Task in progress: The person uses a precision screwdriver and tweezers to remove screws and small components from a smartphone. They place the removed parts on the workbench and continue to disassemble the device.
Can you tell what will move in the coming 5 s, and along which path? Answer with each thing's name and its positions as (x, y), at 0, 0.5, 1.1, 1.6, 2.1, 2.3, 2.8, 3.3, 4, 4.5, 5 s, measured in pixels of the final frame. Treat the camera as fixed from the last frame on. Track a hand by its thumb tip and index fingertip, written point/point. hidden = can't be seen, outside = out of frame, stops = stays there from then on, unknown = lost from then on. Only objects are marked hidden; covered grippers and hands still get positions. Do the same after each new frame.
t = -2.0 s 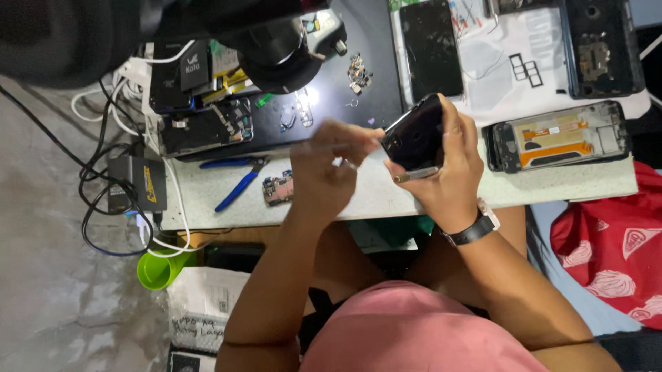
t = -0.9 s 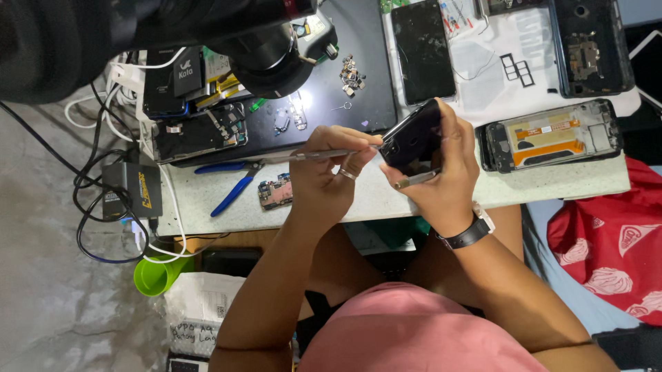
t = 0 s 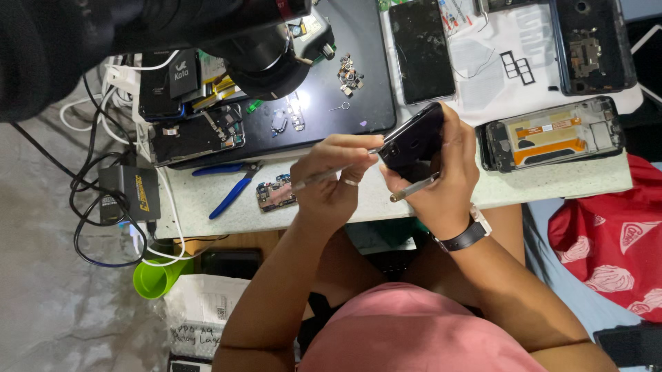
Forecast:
black smartphone: (415, 142) (414, 141) (413, 135) (411, 134) (412, 132) (417, 135) (413, 137) (414, 135) (421, 128) stops
thin metal pry tool: (322, 177) (336, 213) (328, 181) (327, 137) (329, 152) (326, 178) (336, 203) (332, 148) (329, 158) (344, 154) (346, 148)
silver precision knife with ridged handle: (416, 187) (413, 184) (417, 174) (413, 171) (415, 165) (418, 173) (413, 179) (417, 175) (431, 159) (435, 156) (436, 155)
left hand: (372, 156)/(364, 152) (371, 163)/(373, 164) (372, 150)/(367, 150) (362, 137)/(346, 133) (364, 144)/(353, 138) (375, 151)/(366, 150) (375, 154)/(373, 155) (374, 140)/(363, 136) (376, 143)/(366, 139) (389, 141)/(381, 140) (386, 130)/(377, 133)
right hand: (387, 164)/(443, 104) (383, 162)/(440, 111) (385, 159)/(446, 99) (382, 155)/(440, 96) (381, 154)/(443, 92) (386, 159)/(447, 99) (384, 157)/(440, 100) (384, 157)/(444, 96) (388, 150)/(455, 88) (392, 143)/(461, 91) (392, 145)/(457, 92)

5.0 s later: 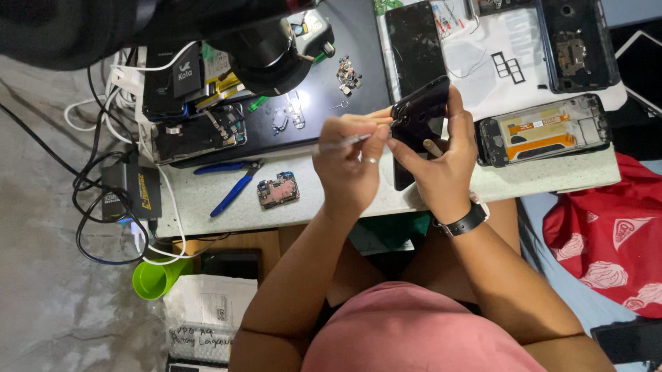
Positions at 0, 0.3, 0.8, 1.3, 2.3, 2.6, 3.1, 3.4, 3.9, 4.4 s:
black smartphone: (418, 121) (424, 119) (436, 118) (429, 140) (423, 155) (406, 158) (394, 162) (392, 164) (425, 155) (431, 149)
thin metal pry tool: (346, 142) (345, 140) (363, 146) (407, 120) (405, 118) (357, 120) (327, 123) (324, 128) (378, 119) (410, 78)
silver precision knife with ridged handle: (432, 149) (442, 146) (460, 152) (478, 159) (411, 193) (411, 189) (409, 194) (397, 207) (394, 202) (418, 188)
left hand: (384, 125)/(376, 127) (391, 132)/(378, 131) (406, 134)/(397, 130) (417, 139)/(415, 133) (419, 133)/(413, 127) (375, 140)/(371, 134) (352, 145)/(351, 131) (348, 149)/(348, 135) (382, 143)/(386, 127) (430, 104)/(427, 95)
right hand: (391, 140)/(451, 88) (396, 138)/(458, 83) (413, 138)/(471, 91) (438, 166)/(475, 113) (412, 169)/(431, 148) (408, 164)/(431, 143) (402, 168)/(429, 147) (398, 179)/(413, 146) (401, 190)/(395, 147) (399, 164)/(441, 124)

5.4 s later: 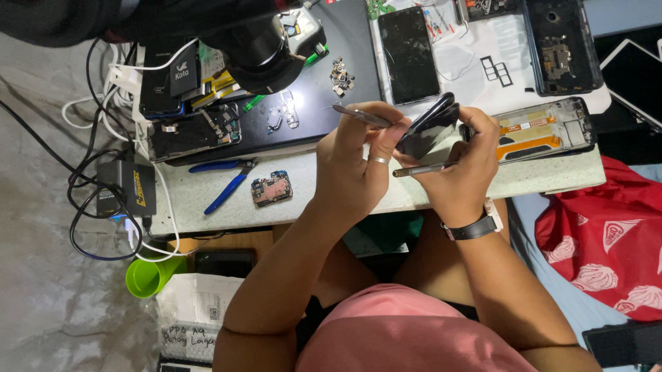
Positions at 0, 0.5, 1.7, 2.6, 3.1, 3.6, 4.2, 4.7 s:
black smartphone: (428, 131) (434, 132) (421, 134) (439, 124) (446, 119) (424, 120) (418, 123) (438, 115)
thin metal pry tool: (365, 116) (396, 119) (410, 49) (447, 37) (443, 43) (432, 30) (444, 28) (418, 52)
silver precision knife with ridged handle: (422, 169) (427, 170) (403, 175) (415, 164) (432, 156) (411, 153) (391, 157) (429, 150)
left hand: (400, 128)/(393, 114) (415, 131)/(418, 126) (404, 104)/(403, 97) (446, 81)/(441, 75) (447, 82)/(443, 76) (399, 101)/(415, 80) (416, 89)/(415, 72) (439, 87)/(435, 74)
right hand: (397, 151)/(462, 115) (404, 145)/(458, 110) (383, 156)/(441, 110) (399, 141)/(457, 92) (402, 137)/(462, 89) (385, 138)/(430, 89) (382, 144)/(416, 90) (405, 133)/(463, 86)

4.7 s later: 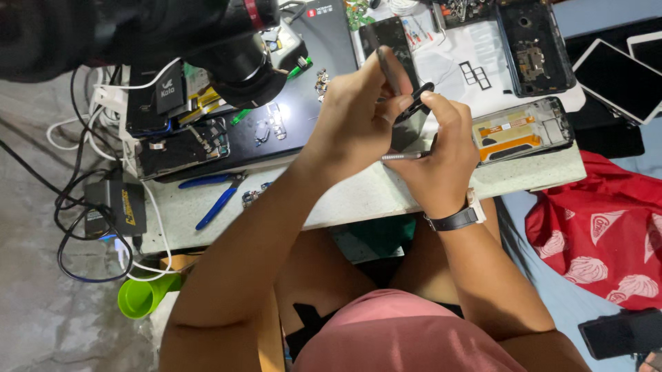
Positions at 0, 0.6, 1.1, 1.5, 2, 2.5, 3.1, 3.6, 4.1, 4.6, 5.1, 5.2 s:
thin metal pry tool: (384, 64) (386, 64) (380, 59) (406, 79) (380, 78) (374, 74) (337, 99) (346, 112) (339, 90) (339, 119) (347, 95) (351, 104)
silver precision knife with ridged handle: (404, 156) (406, 154) (405, 154) (408, 156) (399, 158) (397, 157) (403, 151) (404, 164) (389, 176) (397, 168) (397, 168) (402, 164)
left hand: (407, 96)/(401, 84) (385, 101)/(397, 82) (379, 111)/(392, 92) (398, 101)/(400, 88) (379, 101)/(384, 89) (368, 121)/(371, 105) (383, 113)/(371, 107) (386, 117)/(380, 114) (384, 109)/(370, 103) (376, 118)/(367, 114) (386, 109)/(374, 104) (387, 112)/(377, 111)
right hand: (382, 141)/(430, 94) (386, 138)/(427, 95) (381, 141)/(424, 95) (377, 138)/(422, 98) (377, 141)/(420, 99) (369, 143)/(412, 99) (381, 135)/(436, 97) (401, 144)/(414, 106) (379, 146)/(408, 115) (380, 145)/(404, 111) (386, 144)/(406, 116) (389, 143)/(405, 115)

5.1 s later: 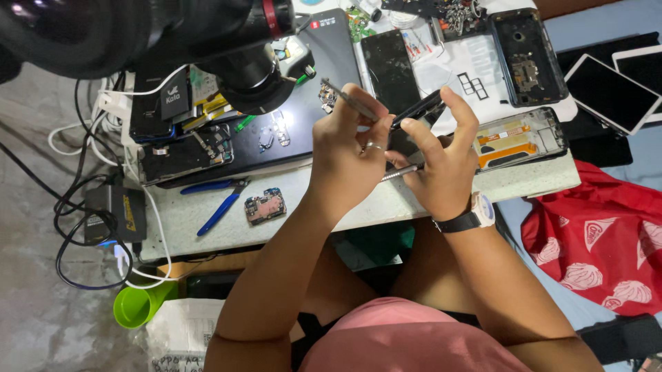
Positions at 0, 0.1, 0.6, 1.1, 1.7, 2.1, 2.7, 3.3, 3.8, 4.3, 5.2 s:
black smartphone: (414, 121) (414, 119) (414, 121) (409, 123) (407, 124) (420, 158) (407, 170) (397, 168) (396, 168) (395, 169) (389, 169)
thin metal pry tool: (353, 101) (357, 109) (332, 128) (333, 150) (334, 164) (389, 149) (385, 153) (373, 160) (371, 157) (372, 157) (351, 161)
silver precision knife with ridged handle: (399, 173) (404, 168) (392, 176) (397, 183) (400, 182) (414, 190) (412, 185) (505, 166) (485, 136) (481, 129) (447, 139)
left hand: (391, 114)/(379, 109) (392, 117)/(383, 117) (380, 128)/(373, 128) (378, 143)/(370, 139) (377, 154)/(368, 148) (394, 166)/(399, 166) (386, 170)/(391, 159) (383, 172)/(383, 165) (386, 169)/(381, 163) (386, 168)/(383, 163) (370, 168)/(372, 164)
right hand: (387, 149)/(409, 121) (390, 149)/(408, 121) (383, 151)/(410, 118) (397, 153)/(407, 122) (399, 147)/(413, 122) (405, 168)/(441, 143) (403, 173)/(429, 166) (499, 158)/(491, 148) (456, 138)/(460, 126) (432, 142)/(451, 134) (408, 147)/(423, 145)

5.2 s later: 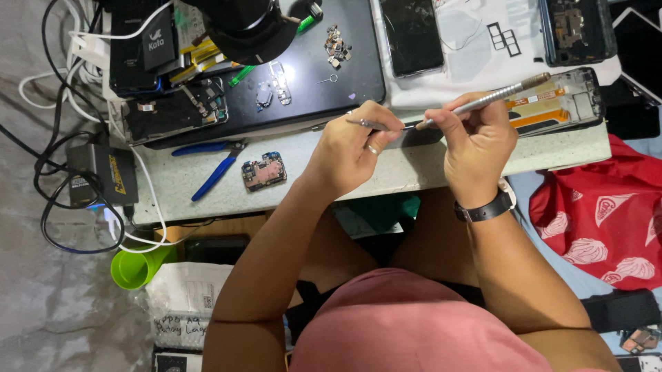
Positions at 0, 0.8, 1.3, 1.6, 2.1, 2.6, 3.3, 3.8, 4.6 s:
black smartphone: (412, 134) (414, 135) (414, 134) (399, 134) (398, 139) (392, 137) (384, 139) (383, 141) (372, 143)
thin metal pry tool: (369, 124) (382, 132) (380, 118) (349, 121) (359, 121) (359, 120) (350, 118) (350, 99) (334, 136)
silver precision knife with ridged handle: (483, 101) (487, 107) (484, 111) (484, 109) (473, 115) (451, 112) (446, 113) (438, 117) (436, 120)
left hand: (391, 133)/(395, 128) (395, 140)/(398, 138) (390, 134)/(393, 128) (365, 137)/(371, 131) (370, 138)/(374, 133) (375, 136)/(375, 132) (367, 134)/(365, 129) (370, 132)/(364, 123) (347, 146)/(348, 144)
right hand: (435, 109)/(452, 107) (438, 113)/(451, 113) (436, 114)/(450, 115) (438, 113)/(452, 112) (424, 120)/(440, 116) (402, 120)/(418, 118) (402, 119)/(415, 119) (392, 127)/(407, 125) (392, 128)/(406, 123)

